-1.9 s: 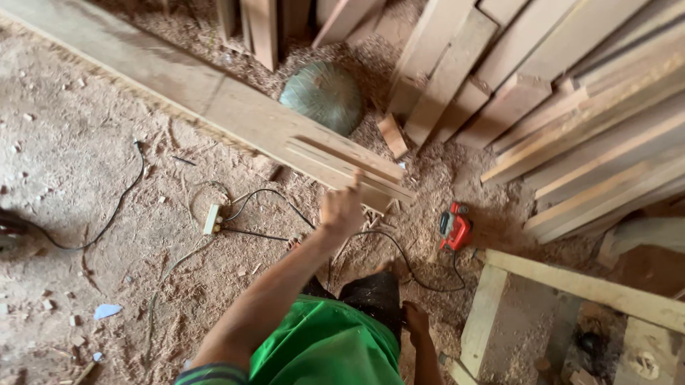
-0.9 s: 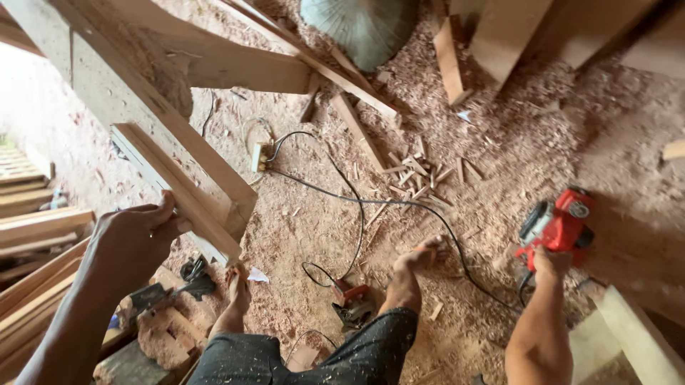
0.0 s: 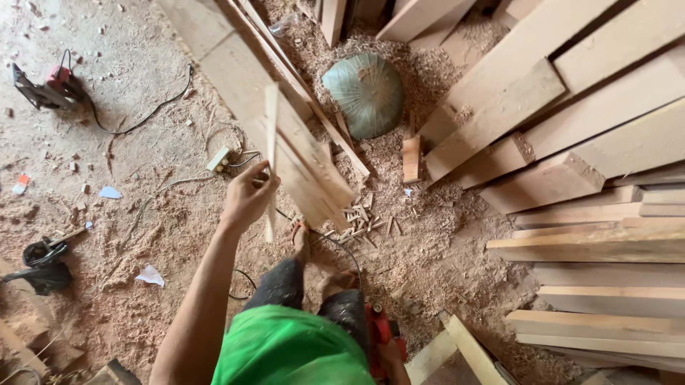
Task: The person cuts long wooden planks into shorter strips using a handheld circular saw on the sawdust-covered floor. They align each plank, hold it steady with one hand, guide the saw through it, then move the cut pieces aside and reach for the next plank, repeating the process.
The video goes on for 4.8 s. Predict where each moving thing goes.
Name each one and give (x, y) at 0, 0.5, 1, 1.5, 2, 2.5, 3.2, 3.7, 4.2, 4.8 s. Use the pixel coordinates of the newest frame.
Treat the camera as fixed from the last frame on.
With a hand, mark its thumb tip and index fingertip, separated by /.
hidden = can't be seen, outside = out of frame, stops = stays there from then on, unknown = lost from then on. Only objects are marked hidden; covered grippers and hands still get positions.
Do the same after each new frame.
red electric hand planer: (383, 337) (388, 333) (390, 350) (420, 340) (449, 302) (395, 271) (381, 253) (368, 227) (409, 270) (365, 232)
bunch of thin wooden strips: (287, 166) (311, 173) (317, 174) (313, 169) (317, 177) (313, 173) (308, 168) (306, 166) (312, 176) (302, 167)
left hand: (276, 181)/(270, 165) (279, 165)/(307, 160) (303, 168)/(324, 170) (303, 158)/(322, 157) (287, 133)/(277, 113) (293, 137)/(274, 106) (297, 142)/(271, 109) (288, 151)/(271, 110) (289, 143)/(271, 109) (279, 138)/(265, 100)
right hand: (369, 330)/(375, 331) (359, 314)/(364, 317) (362, 314)/(367, 316) (408, 330)/(411, 330) (453, 317)/(455, 315) (405, 300)/(397, 302) (383, 272)/(377, 278) (377, 242)/(369, 245) (423, 298)/(412, 293) (375, 251)/(366, 256)

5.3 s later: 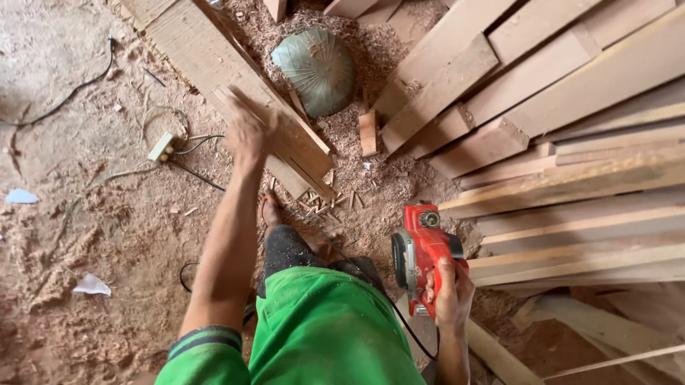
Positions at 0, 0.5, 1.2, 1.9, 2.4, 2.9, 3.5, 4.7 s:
red electric hand planer: (427, 255) (426, 259) (409, 248) (355, 217) (319, 182) (424, 242) (431, 249) (360, 224)
bunch of thin wooden strips: (278, 144) (275, 143) (270, 140) (274, 144) (260, 132) (273, 139) (270, 141) (278, 139)
left hand: (274, 115)/(228, 106) (266, 117)/(261, 114) (261, 121)/(219, 111) (259, 117)/(222, 107) (260, 115)/(226, 106) (265, 116)/(227, 105) (253, 116)/(232, 108) (262, 114)/(230, 103)
right hand: (445, 260)/(433, 263) (444, 262)/(431, 267) (421, 254)/(412, 263) (371, 230)/(369, 238) (340, 195)/(333, 197) (447, 243)/(439, 240) (457, 249)/(447, 248) (385, 233)/(374, 238)

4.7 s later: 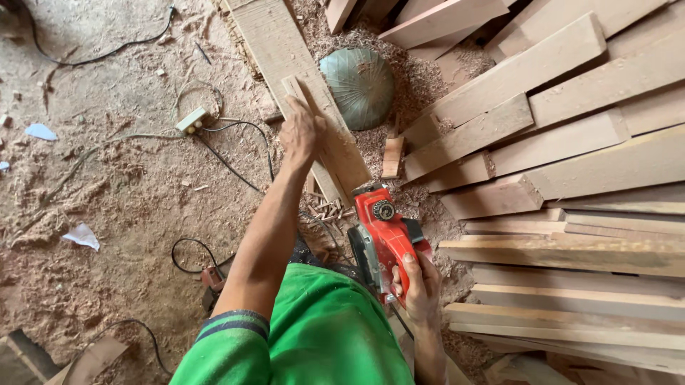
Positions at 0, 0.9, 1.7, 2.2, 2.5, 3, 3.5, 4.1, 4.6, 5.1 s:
red electric hand planer: (386, 242) (374, 239) (398, 258) (354, 208) (367, 234) (360, 222) (345, 186) (419, 278) (432, 278) (379, 243)
bunch of thin wooden strips: (319, 142) (320, 142) (318, 150) (311, 141) (312, 142) (310, 137) (302, 126) (310, 140) stops
left hand: (312, 115)/(285, 97) (312, 109)/(277, 83) (315, 117)/(275, 83) (314, 115)/(276, 80) (315, 114)/(276, 78) (313, 110)/(273, 72) (312, 108)/(274, 69) (293, 104)/(267, 77) (285, 99)/(271, 78) (301, 112)/(270, 82)
right hand: (410, 257)/(395, 258) (394, 257)/(386, 264) (416, 278)/(405, 279) (368, 228)/(361, 232) (382, 253)/(374, 259) (373, 243)/(368, 249) (361, 211)/(352, 212) (441, 291)/(427, 289) (452, 290)/(440, 281) (397, 270)/(386, 271)

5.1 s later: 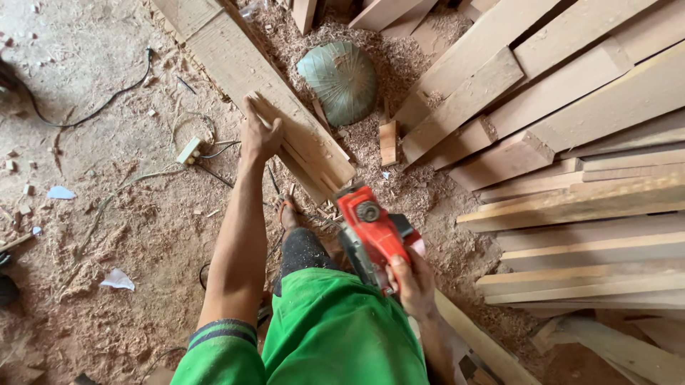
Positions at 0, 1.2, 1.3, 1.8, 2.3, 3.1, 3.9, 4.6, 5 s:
red electric hand planer: (376, 235) (434, 257) (450, 267) (454, 284) (429, 279) (430, 281) (420, 265) (381, 239) (361, 227)
bunch of thin wooden strips: (293, 150) (301, 150) (299, 150) (305, 159) (300, 145) (292, 137) (300, 135) stops
left hand: (278, 122)/(242, 100) (291, 127)/(252, 107) (284, 125)/(262, 110) (298, 124)/(300, 119) (285, 121)/(287, 132) (315, 154)/(321, 145) (302, 152)/(311, 127) (290, 108)/(265, 93) (291, 114)/(259, 93)
right hand: (397, 259)/(389, 261) (458, 262)/(449, 259) (474, 272)/(465, 270) (486, 286)/(473, 281) (457, 280)/(445, 281) (457, 277)/(445, 279) (441, 267)/(432, 266) (401, 255)/(392, 261) (380, 244)/(376, 255)

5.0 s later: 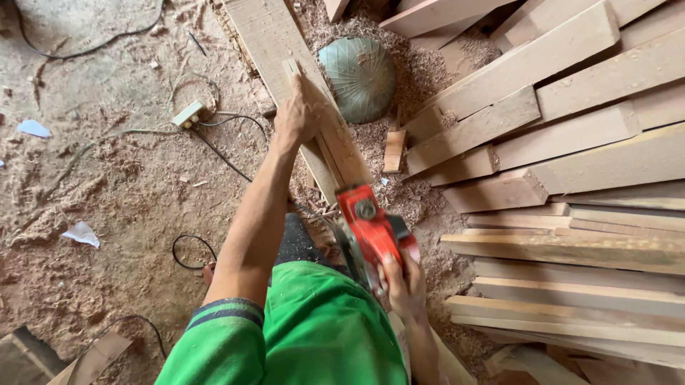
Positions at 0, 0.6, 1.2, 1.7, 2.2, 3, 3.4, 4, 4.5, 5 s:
red electric hand planer: (372, 235) (391, 261) (364, 213) (377, 239) (384, 240) (357, 193) (410, 250) (438, 279) (436, 274) (382, 241)
bunch of thin wooden strips: (318, 130) (320, 134) (315, 125) (319, 129) (320, 129) (314, 117) (321, 129) stops
left hand: (315, 104)/(287, 74) (316, 103)/(285, 65) (316, 111)/(283, 76) (313, 108)/(287, 73) (318, 110)/(290, 78) (316, 112)/(289, 81) (320, 110)/(292, 76) (305, 105)/(281, 76) (299, 102)/(281, 76) (315, 103)/(284, 74)
right hand: (389, 256)/(382, 265) (409, 283)/(401, 292) (379, 236)/(371, 238) (392, 260)/(385, 265) (404, 262)/(396, 267) (375, 214)/(366, 219) (435, 263)/(419, 256) (465, 292)/(449, 289) (454, 285)/(440, 277) (393, 269)/(384, 265)

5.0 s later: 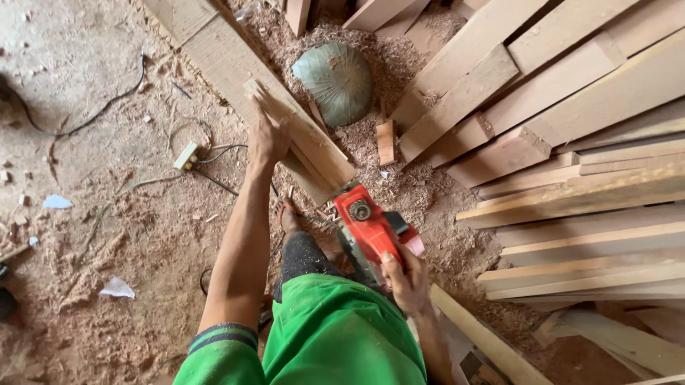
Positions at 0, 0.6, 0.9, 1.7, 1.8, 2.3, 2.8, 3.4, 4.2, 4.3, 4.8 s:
red electric hand planer: (372, 231) (326, 185) (384, 224) (438, 256) (430, 253) (421, 247) (415, 246) (411, 242) (381, 237) (371, 235) (366, 235)
bunch of thin wooden strips: (292, 139) (282, 127) (295, 143) (292, 139) (292, 138) (283, 139) (284, 134) (297, 150) (290, 140) stops
left hand: (283, 116)/(248, 96) (286, 124)/(255, 105) (286, 120)/(255, 98) (281, 112)/(252, 96) (290, 111)/(257, 99) (274, 122)/(272, 127) (275, 118)/(276, 125) (304, 141)/(256, 129) (284, 114)/(244, 105) (275, 107)/(267, 108) (287, 116)/(265, 112)
right hand: (387, 256)/(381, 254) (339, 206)/(336, 214) (411, 237)/(402, 235) (461, 260)/(450, 253) (452, 257)/(442, 252) (437, 247)/(430, 249) (433, 244)/(426, 247) (430, 246)/(422, 247) (403, 253)/(395, 259) (392, 253)/(387, 262) (386, 251)/(382, 259)

